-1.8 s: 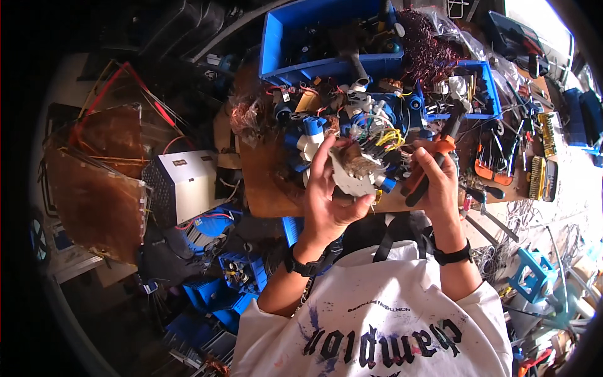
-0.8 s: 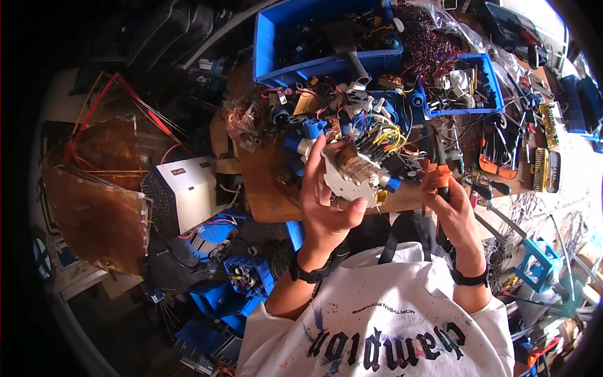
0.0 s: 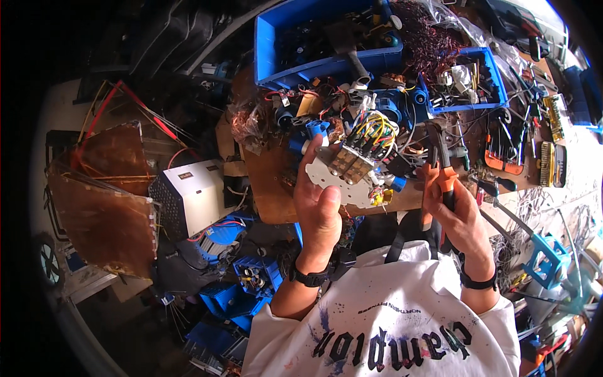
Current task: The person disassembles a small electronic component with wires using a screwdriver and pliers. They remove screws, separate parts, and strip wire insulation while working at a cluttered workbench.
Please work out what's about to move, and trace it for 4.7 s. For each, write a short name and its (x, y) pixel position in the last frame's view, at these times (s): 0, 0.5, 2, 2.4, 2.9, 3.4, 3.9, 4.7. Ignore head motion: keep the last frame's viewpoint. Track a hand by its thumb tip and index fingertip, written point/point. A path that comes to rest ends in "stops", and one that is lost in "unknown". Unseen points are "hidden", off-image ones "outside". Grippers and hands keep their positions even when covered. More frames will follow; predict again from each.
metal plate assembly with terminal block and coloured wires: (351, 163) (332, 160) (349, 180) (348, 180) (328, 166) (313, 152) (327, 153) (312, 151)
orange and black handled pliers: (439, 176) (437, 180) (438, 150) (441, 149) (439, 139) (420, 190) (399, 198) (443, 157)
left hand: (334, 190)/(314, 136) (286, 173)/(311, 141) (318, 181)/(358, 170) (318, 166)/(358, 167) (345, 205)/(331, 166) (324, 190)/(312, 150) (301, 166)/(331, 152) (290, 164)/(314, 150)
right hand: (430, 200)/(436, 197) (432, 208)/(430, 197) (410, 159)/(422, 163) (414, 159)/(428, 164) (416, 157)/(422, 152) (420, 219)/(415, 199) (406, 229)/(395, 209) (437, 152)/(439, 153)

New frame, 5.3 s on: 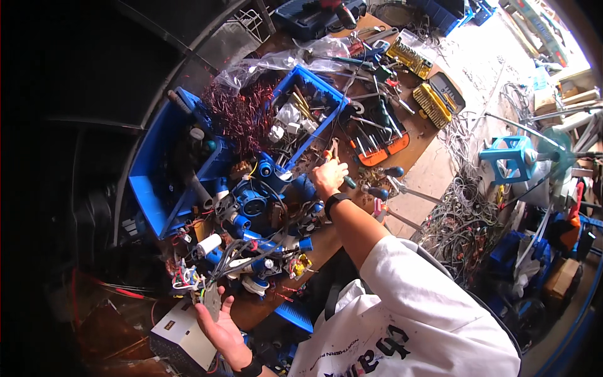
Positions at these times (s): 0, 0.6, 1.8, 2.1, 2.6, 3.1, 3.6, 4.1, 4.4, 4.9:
metal plate assembly with terminal block and coloured wires: (199, 287) (198, 280) (184, 270) (173, 274) (172, 295) (164, 315) (175, 315) (173, 321) (172, 317) (167, 321)
orange and black handled pliers: (331, 158) (331, 155) (306, 154) (296, 167) (230, 277) (226, 306) (229, 313) (224, 316) (247, 323) (256, 325)
left hand: (193, 306)/(203, 289) (197, 300)/(204, 284) (189, 291)/(188, 272) (184, 285)/(181, 271) (165, 310)/(181, 284) (204, 342)/(169, 310) (219, 348)/(176, 307) (217, 351)/(172, 311) (213, 351)/(172, 310) (206, 354)/(169, 312)
right hand: (322, 168)/(331, 165) (321, 165)/(332, 165) (304, 173)/(303, 168) (296, 189)/(291, 176) (255, 310)/(252, 299) (252, 333)/(239, 314) (262, 339)/(247, 322) (259, 344)/(246, 329) (284, 356)/(267, 341) (294, 353)/(285, 345)

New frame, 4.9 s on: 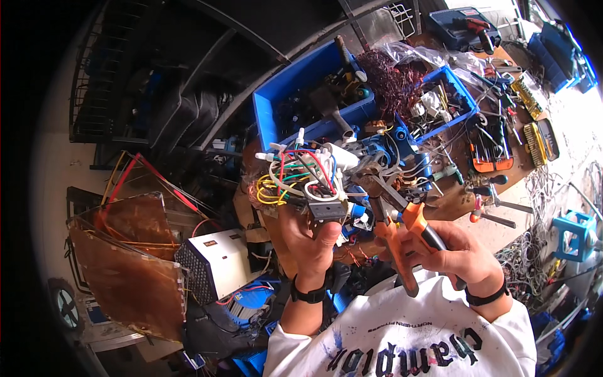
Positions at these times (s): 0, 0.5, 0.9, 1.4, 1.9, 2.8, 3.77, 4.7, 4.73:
metal plate assembly with terminal block and coloured wires: (303, 182) (307, 176) (310, 173) (311, 163) (314, 161) (316, 153) (323, 140) (315, 153) (316, 154)
orange and black handled pliers: (399, 220) (400, 222) (402, 218) (405, 206) (404, 199) (402, 196) (385, 170) (414, 167) (420, 161)
left hand: (336, 228)/(299, 182) (327, 219)/(299, 173) (319, 204)/(310, 171) (323, 189)/(328, 170) (335, 184)/(334, 165) (332, 179)/(333, 158) (350, 161)/(328, 146) (320, 183)/(322, 153) (323, 187)/(320, 154)
right hand: (422, 260)/(413, 252) (419, 267)/(409, 259) (406, 255)/(405, 227) (409, 240)/(408, 215) (412, 234)/(414, 207) (405, 224)/(407, 178) (379, 181)/(387, 170) (389, 187)/(393, 166) (391, 184)/(398, 161)

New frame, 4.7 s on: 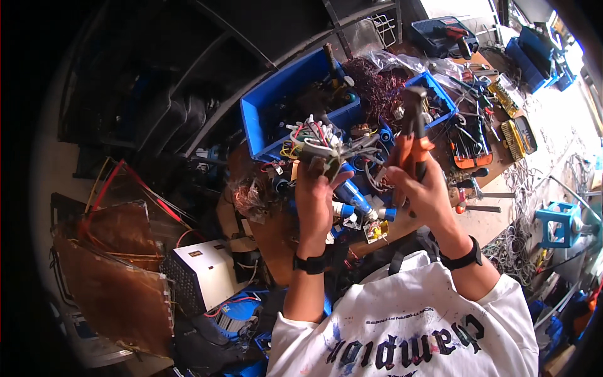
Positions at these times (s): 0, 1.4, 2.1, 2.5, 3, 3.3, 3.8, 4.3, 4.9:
metal plate assembly with terminal block and coloured wires: (317, 145) (324, 148) (330, 149) (328, 152) (328, 155) (332, 155) (330, 154) (329, 155) (334, 154)
orange and black handled pliers: (412, 149) (398, 192) (401, 191) (400, 191) (400, 190) (402, 187) (399, 190) (395, 193) (401, 192)
left hand: (325, 175)/(319, 147) (338, 179)/(323, 149) (353, 180)/(330, 154) (348, 182)/(328, 158) (350, 183)/(328, 160) (354, 185)/(330, 160) (351, 183)/(329, 160) (353, 183)/(329, 160) (357, 183)/(334, 160)
right hand: (388, 170)/(392, 151) (401, 221)/(388, 200) (416, 221)/(402, 171) (419, 216)/(402, 171) (413, 208)/(404, 174) (413, 203)/(407, 177) (409, 205)/(398, 191) (399, 210)/(395, 194) (405, 208)/(393, 172)

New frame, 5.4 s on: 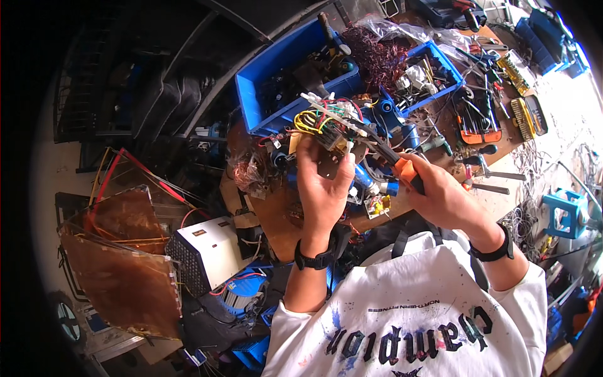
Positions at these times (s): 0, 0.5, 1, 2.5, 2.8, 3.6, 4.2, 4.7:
metal plate assembly with terminal block and coloured wires: (327, 126) (328, 126) (329, 120) (334, 116) stops
orange and black handled pliers: (402, 168) (408, 167) (409, 164) (421, 156) (420, 156) (412, 160) stops
right hand: (415, 190)/(399, 160) (412, 188)/(399, 154) (423, 187)/(402, 147) (436, 174)/(411, 132) (437, 177)/(412, 135) (417, 178)/(409, 161) (424, 178)/(408, 153) (411, 175)/(408, 158)

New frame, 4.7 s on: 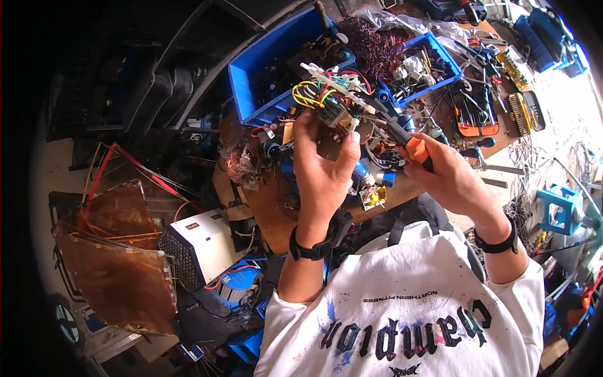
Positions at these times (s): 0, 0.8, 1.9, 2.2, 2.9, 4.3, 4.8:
orange and black handled pliers: (413, 148) (407, 149) (399, 144) (396, 144) (396, 144) (401, 139) (398, 138)
right hand: (411, 166)/(408, 149) (396, 168)/(403, 158) (390, 161)/(392, 150) (387, 157)/(392, 142) (387, 151)/(393, 134) (390, 155)/(401, 155) (390, 149)/(399, 147)

